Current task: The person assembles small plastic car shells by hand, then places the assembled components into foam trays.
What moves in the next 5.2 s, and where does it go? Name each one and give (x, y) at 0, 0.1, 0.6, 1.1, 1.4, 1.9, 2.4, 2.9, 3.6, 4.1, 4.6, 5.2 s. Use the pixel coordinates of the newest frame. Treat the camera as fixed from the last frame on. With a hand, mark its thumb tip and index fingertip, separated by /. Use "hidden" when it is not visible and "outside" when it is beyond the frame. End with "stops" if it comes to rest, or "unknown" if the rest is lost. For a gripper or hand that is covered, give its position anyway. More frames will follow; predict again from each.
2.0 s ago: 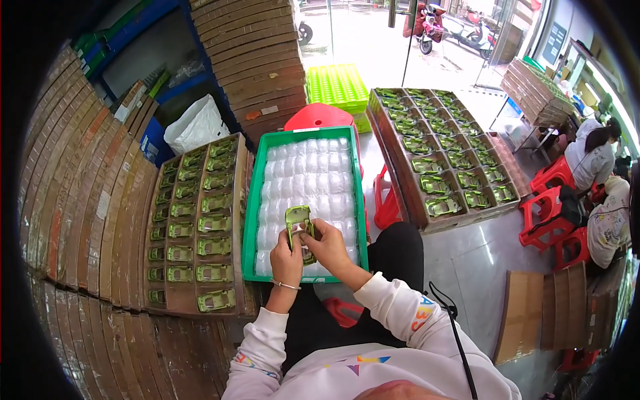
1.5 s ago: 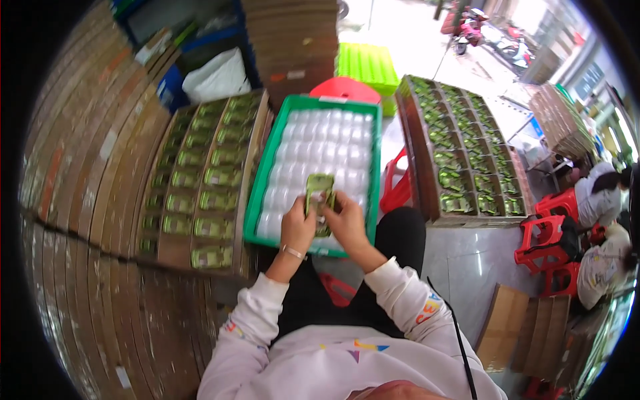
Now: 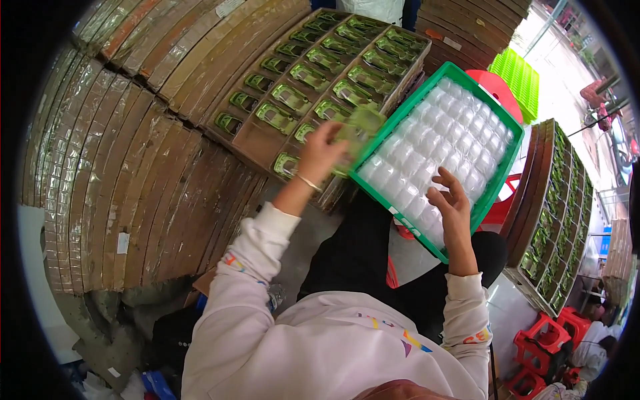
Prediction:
green toy car shell: (358, 130) (310, 133) (265, 146) (257, 143) stops
green toy car shell: (227, 123) (227, 123) (227, 123) (227, 123) (233, 128) (205, 109) (353, 152) (408, 210) (410, 211) (417, 205) (418, 206) (426, 210)
clear plastic car window: hidden hidden hidden hidden hidden hidden hidden hidden hidden (445, 207) (436, 220) (433, 218)
left hand: (342, 144)/(339, 128) (293, 137)/(294, 123) (252, 139)/(260, 137) (227, 130)/(232, 123) (225, 134)/(231, 128) (209, 121)/(205, 113) (322, 144)/(340, 133) (395, 193)/(413, 195) (399, 193)/(416, 196) (407, 182)/(425, 191) (422, 195)/(426, 191) (412, 179)/(434, 193)
right hand: (430, 190)/(439, 170) (436, 194)/(442, 177) (439, 205)/(438, 197) (440, 208)/(439, 204) (444, 210)/(442, 207) (445, 203)/(444, 199) (439, 226)/(446, 218) (428, 235)/(446, 221) (435, 236)/(450, 216) (440, 221)/(449, 208) (434, 238)/(443, 219) (438, 243)/(441, 234)

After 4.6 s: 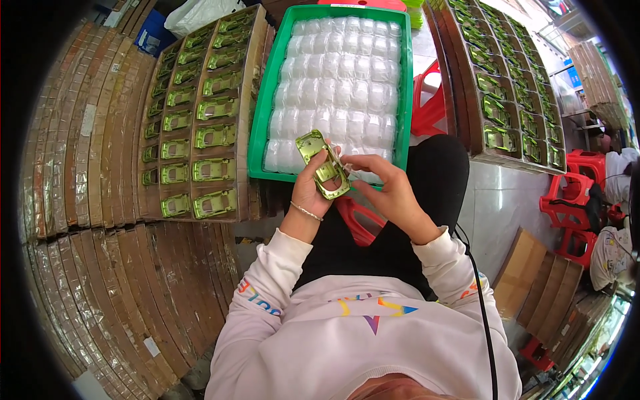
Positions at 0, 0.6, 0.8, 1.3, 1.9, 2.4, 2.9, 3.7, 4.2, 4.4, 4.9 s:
green toy car shell: (323, 164) (328, 165) (327, 166) (331, 166) (333, 163) (332, 160) (318, 151) (326, 154) (195, 168) (140, 205) (144, 209)
clear plastic car window: (345, 167) (332, 171) (329, 168) (332, 166) (333, 162) (332, 157) (318, 149) hidden hidden hidden hidden
left hand: (321, 151)/(329, 142) (298, 145)/(330, 140) (300, 145)/(332, 141) (305, 146)/(340, 141) (312, 140)/(340, 139) (312, 139)/(338, 135) (319, 151)/(323, 133) (318, 159)/(313, 135) (220, 167)/(213, 159) (153, 201)/(145, 194) (147, 196)/(150, 194)
right hand: (356, 185)/(351, 162) (358, 190)/(351, 181) (353, 195)/(348, 185) (353, 194)/(343, 185) (349, 195)/(337, 188) (352, 190)/(337, 183) (350, 181)/(332, 172) (325, 157)/(328, 149) (326, 166)/(326, 136) (344, 167)/(342, 145) (351, 169)/(350, 157)

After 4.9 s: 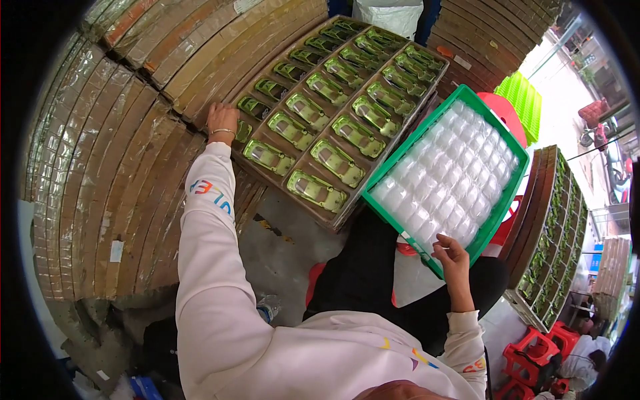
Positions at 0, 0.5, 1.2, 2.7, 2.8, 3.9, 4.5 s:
green toy car shell: (253, 107) (248, 110) (239, 83) (439, 237) (439, 237) (445, 238) (446, 232)
left hand: (232, 117)/(235, 117) (239, 116)/(247, 112) (232, 81)/(228, 80) (420, 199)/(439, 217) (420, 199)/(440, 217) (434, 207)/(446, 218) (431, 201)/(442, 211)
right hand: (437, 247)/(439, 237) (432, 237)/(432, 229) (453, 246)/(456, 238) (431, 265)/(433, 254) (430, 265)/(431, 254) (430, 263)/(427, 250) (433, 256)/(430, 243)

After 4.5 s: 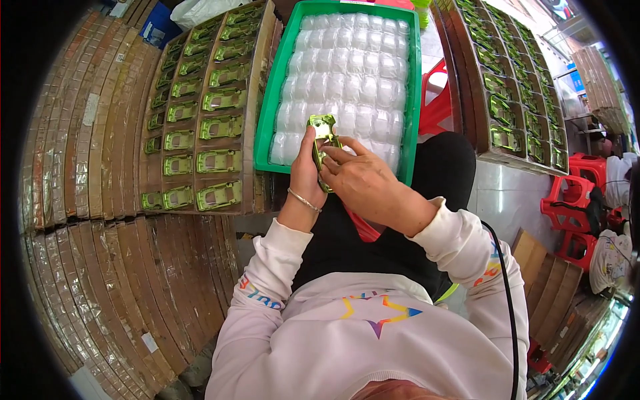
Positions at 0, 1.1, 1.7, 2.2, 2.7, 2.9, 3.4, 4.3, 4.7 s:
green toy car shell: (327, 151) (306, 156) (162, 167) (156, 174) (154, 173) stops
green toy car shell: (152, 145) (152, 145) (152, 145) (152, 145) (154, 148) (148, 144) (193, 148) (312, 161) (316, 157)
clear plastic car window: (327, 149) (308, 151) hidden hidden hidden hidden hidden hidden hidden
clear plastic car window: hidden hidden hidden hidden hidden hidden hidden (333, 160) (316, 157)
left hand: (306, 132)/(329, 130) (303, 157)/(297, 130) (168, 174)/(157, 166) (149, 172)/(151, 166) (153, 158)/(154, 152) (150, 158)/(145, 152) (177, 146)/(187, 132) (283, 138)/(317, 134) (289, 134)/(324, 131)
right hand: (341, 180)/(329, 170) (321, 161)/(319, 148) (314, 172)/(306, 151) (345, 164)/(340, 156) (355, 148)/(354, 145) (367, 143)/(366, 139) (348, 157)/(353, 143) (353, 163)/(353, 158) (341, 187)/(330, 175)

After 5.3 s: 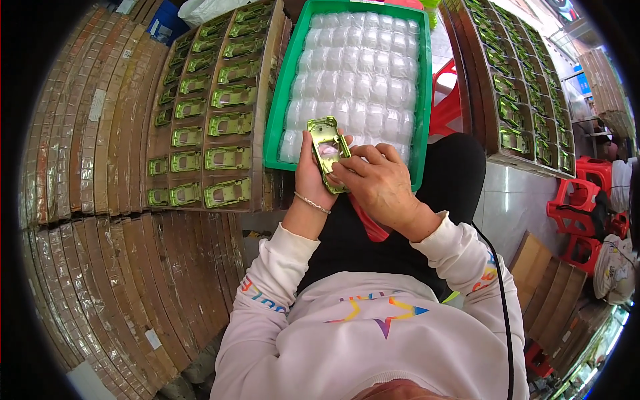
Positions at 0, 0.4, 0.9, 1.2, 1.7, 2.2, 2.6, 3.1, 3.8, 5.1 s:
green toy car shell: (330, 154) (334, 150) (335, 148) (331, 147) (301, 138) (232, 131) (149, 165) (164, 141) hidden (155, 145)
green toy car shell: (163, 118) (163, 118) (163, 118) (163, 118) (163, 118) (163, 118) (163, 118) (163, 118) (159, 113) (276, 153)
clear plastic car window: (330, 153) (332, 149) (331, 145) (331, 143) (303, 135) hidden hidden hidden hidden hidden
left hand: (301, 133)/(337, 130) (307, 129)/(343, 129) (310, 125)/(336, 130) (308, 124)/(336, 127) (304, 144)/(299, 114) (235, 144)/(228, 125) (147, 169)/(144, 164) (163, 137)/(167, 130) (158, 129)/(153, 125) (259, 144)/(279, 134)
right hand: (346, 184)/(341, 172) (349, 180)/(340, 171) (356, 179)/(341, 173) (344, 176)/(336, 166) (374, 167)/(351, 151) (389, 152)/(375, 140) (378, 155)/(361, 145) (375, 154)/(360, 144) (339, 152)/(336, 137) (328, 144)/(327, 145)

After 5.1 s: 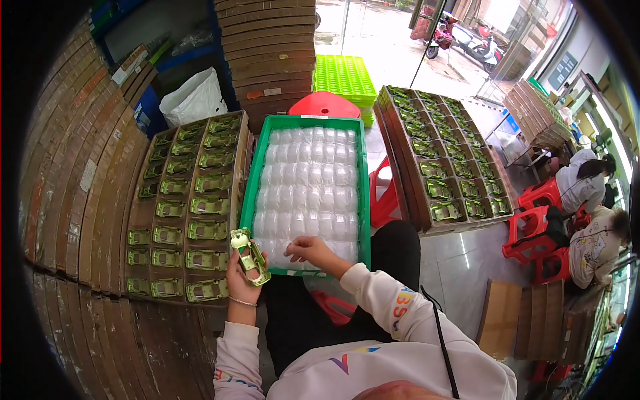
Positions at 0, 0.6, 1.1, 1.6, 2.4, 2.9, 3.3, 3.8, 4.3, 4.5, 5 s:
green toy car shell: (250, 257) (284, 239) (286, 239) (287, 242) (293, 238) (299, 235) (303, 235) (299, 230) (294, 233) (293, 237) (270, 235)
clear plastic car window: (284, 251) (307, 228) (315, 231) (290, 248) (292, 239) (298, 236) (302, 233) hidden hidden hidden (271, 233)
left hand: (234, 250)/(249, 242) (264, 226)/(290, 227) (266, 226)/(293, 226) (264, 231)/(290, 226) (269, 230)/(294, 223) (274, 229)/(302, 222) (282, 227)/(305, 225) (278, 224)/(301, 222) (274, 225)/(295, 227) (276, 228)/(294, 230) (267, 238)/(268, 225)
right hand: (289, 249)/(288, 250) (329, 219)/(319, 224) (335, 227)/(327, 229) (307, 263)/(304, 255) (305, 261)/(304, 253) (310, 260)/(309, 253) (315, 261)/(307, 254) (312, 259)/(305, 254) (314, 261)/(299, 255) (311, 263)/(296, 256) (315, 257)/(297, 251)

